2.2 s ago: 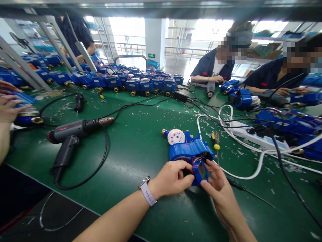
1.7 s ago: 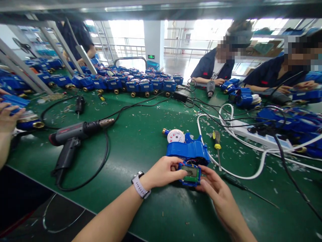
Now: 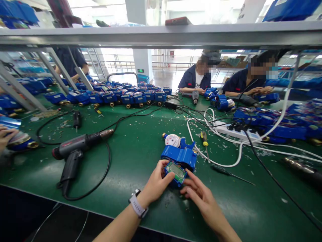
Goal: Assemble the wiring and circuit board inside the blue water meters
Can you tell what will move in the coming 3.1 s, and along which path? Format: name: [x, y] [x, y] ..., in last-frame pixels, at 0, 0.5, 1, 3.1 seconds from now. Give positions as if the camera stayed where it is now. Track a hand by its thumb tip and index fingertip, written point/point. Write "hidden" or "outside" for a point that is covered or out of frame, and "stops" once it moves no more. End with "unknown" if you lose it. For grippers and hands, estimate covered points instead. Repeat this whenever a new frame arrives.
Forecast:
blue water meter body with white dial: [179, 153] [182, 155] [178, 145] [170, 157]
circuit board in small blue tray: [175, 173] [172, 149] [163, 143] [161, 144]
left hand: [176, 175]/[171, 163] [173, 156]/[165, 149] [162, 142]/[161, 144] [159, 143]/[158, 141]
right hand: [187, 184]/[185, 170] [195, 173]/[192, 156] [185, 155]/[185, 139] unknown

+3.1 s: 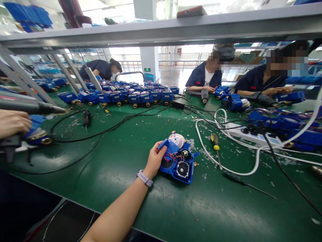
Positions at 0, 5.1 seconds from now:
blue water meter body with white dial: [179, 161] [170, 161]
left hand: [166, 146]/[166, 143] [156, 142]/[159, 143]

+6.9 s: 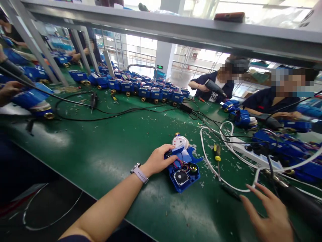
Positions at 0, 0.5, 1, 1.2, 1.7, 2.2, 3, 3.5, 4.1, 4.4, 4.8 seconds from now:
circuit board in small blue tray: [177, 153] [178, 153] [179, 153] [180, 153] [180, 155] stops
left hand: [176, 157]/[176, 149] [176, 155]/[175, 149] [176, 155]/[176, 150] [176, 155]/[176, 149] [181, 170]/[178, 148] [178, 161]/[170, 151] [177, 164]/[177, 159] [176, 168]/[171, 163] [175, 168]/[170, 165] [177, 165]/[176, 157] [181, 170]/[174, 160]
right hand: [247, 197]/[248, 188] [182, 165]/[181, 169] [189, 163]/[186, 165] [192, 163]/[191, 162] [187, 163]/[190, 155] [189, 165]/[190, 156] [187, 166]/[180, 164] [184, 167]/[183, 155] [188, 168]/[182, 160] [191, 170]/[185, 168] [189, 168]/[188, 160]

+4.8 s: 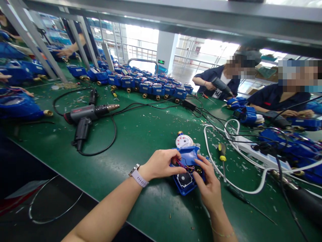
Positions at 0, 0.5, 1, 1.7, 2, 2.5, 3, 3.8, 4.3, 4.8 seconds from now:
blue water meter body with white dial: [186, 167] [186, 168] [187, 165] [193, 167] [194, 161] [194, 165] [194, 169] [188, 164] [198, 158] [187, 151]
circuit board in small blue tray: [188, 157] [188, 158] [189, 170] [205, 165] [187, 172] [185, 173] [189, 173] [182, 155] [200, 138] [179, 133]
left hand: [186, 172]/[179, 161] [183, 163]/[177, 158] [187, 183]/[193, 161] [192, 188]/[191, 156] [186, 175]/[187, 154] [177, 183]/[194, 160] [180, 182]/[194, 160] [183, 164]/[185, 142] [203, 148]/[205, 125] [184, 132]/[179, 122]
right hand: [195, 171]/[194, 161] [196, 169]/[192, 174] [196, 173]/[198, 158] [214, 166]/[204, 163] [197, 179]/[191, 175] [204, 182]/[202, 163] [217, 180]/[209, 168] [197, 165]/[195, 152] [218, 156]/[217, 150] [200, 167]/[206, 159]

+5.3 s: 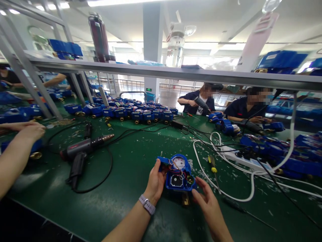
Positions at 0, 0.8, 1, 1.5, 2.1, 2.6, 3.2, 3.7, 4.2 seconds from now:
circuit board in small blue tray: [163, 163] [164, 166] [165, 169] [166, 170] [165, 169] [165, 172] [171, 176] [175, 182] [171, 178]
left hand: [159, 158]/[164, 161] [163, 162]/[166, 160] [164, 163]/[164, 159] [171, 171]/[168, 163] [168, 167]/[165, 160] [172, 174]/[165, 159] [176, 184]/[167, 160] [179, 192]/[174, 164] [179, 187]/[171, 163]
right hand: [194, 186]/[196, 178] [179, 170]/[172, 167] [178, 170]/[172, 168] [179, 170]/[173, 171] [176, 176]/[177, 171] [179, 174]/[173, 173] [184, 182]/[181, 184] [193, 189]/[189, 188] [194, 187]/[188, 184]

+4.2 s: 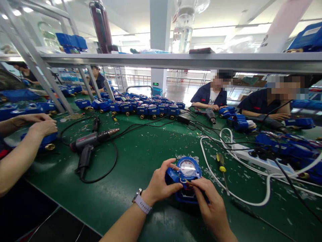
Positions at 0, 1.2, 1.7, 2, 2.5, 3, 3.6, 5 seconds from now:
blue water meter body with white dial: [187, 179] [185, 186] [184, 183] [184, 181] [184, 183] [185, 184] [184, 184] [186, 182]
circuit board in small blue tray: [174, 176] [173, 178] [176, 178] [177, 175] [175, 177] [174, 177] [176, 179] [179, 187]
left hand: [182, 186]/[175, 160] [176, 167]/[176, 164] [179, 171]/[177, 163] [184, 181]/[177, 162] [182, 183]/[177, 170] [181, 181]/[173, 174] [181, 184]/[174, 177] [181, 178]/[182, 179]
right hand: [199, 188]/[193, 185] [198, 186]/[197, 191] [183, 193]/[191, 192] [194, 188]/[188, 188] [197, 190]/[187, 192] [201, 187]/[192, 188] [197, 188]/[193, 188] [198, 185]/[193, 189]

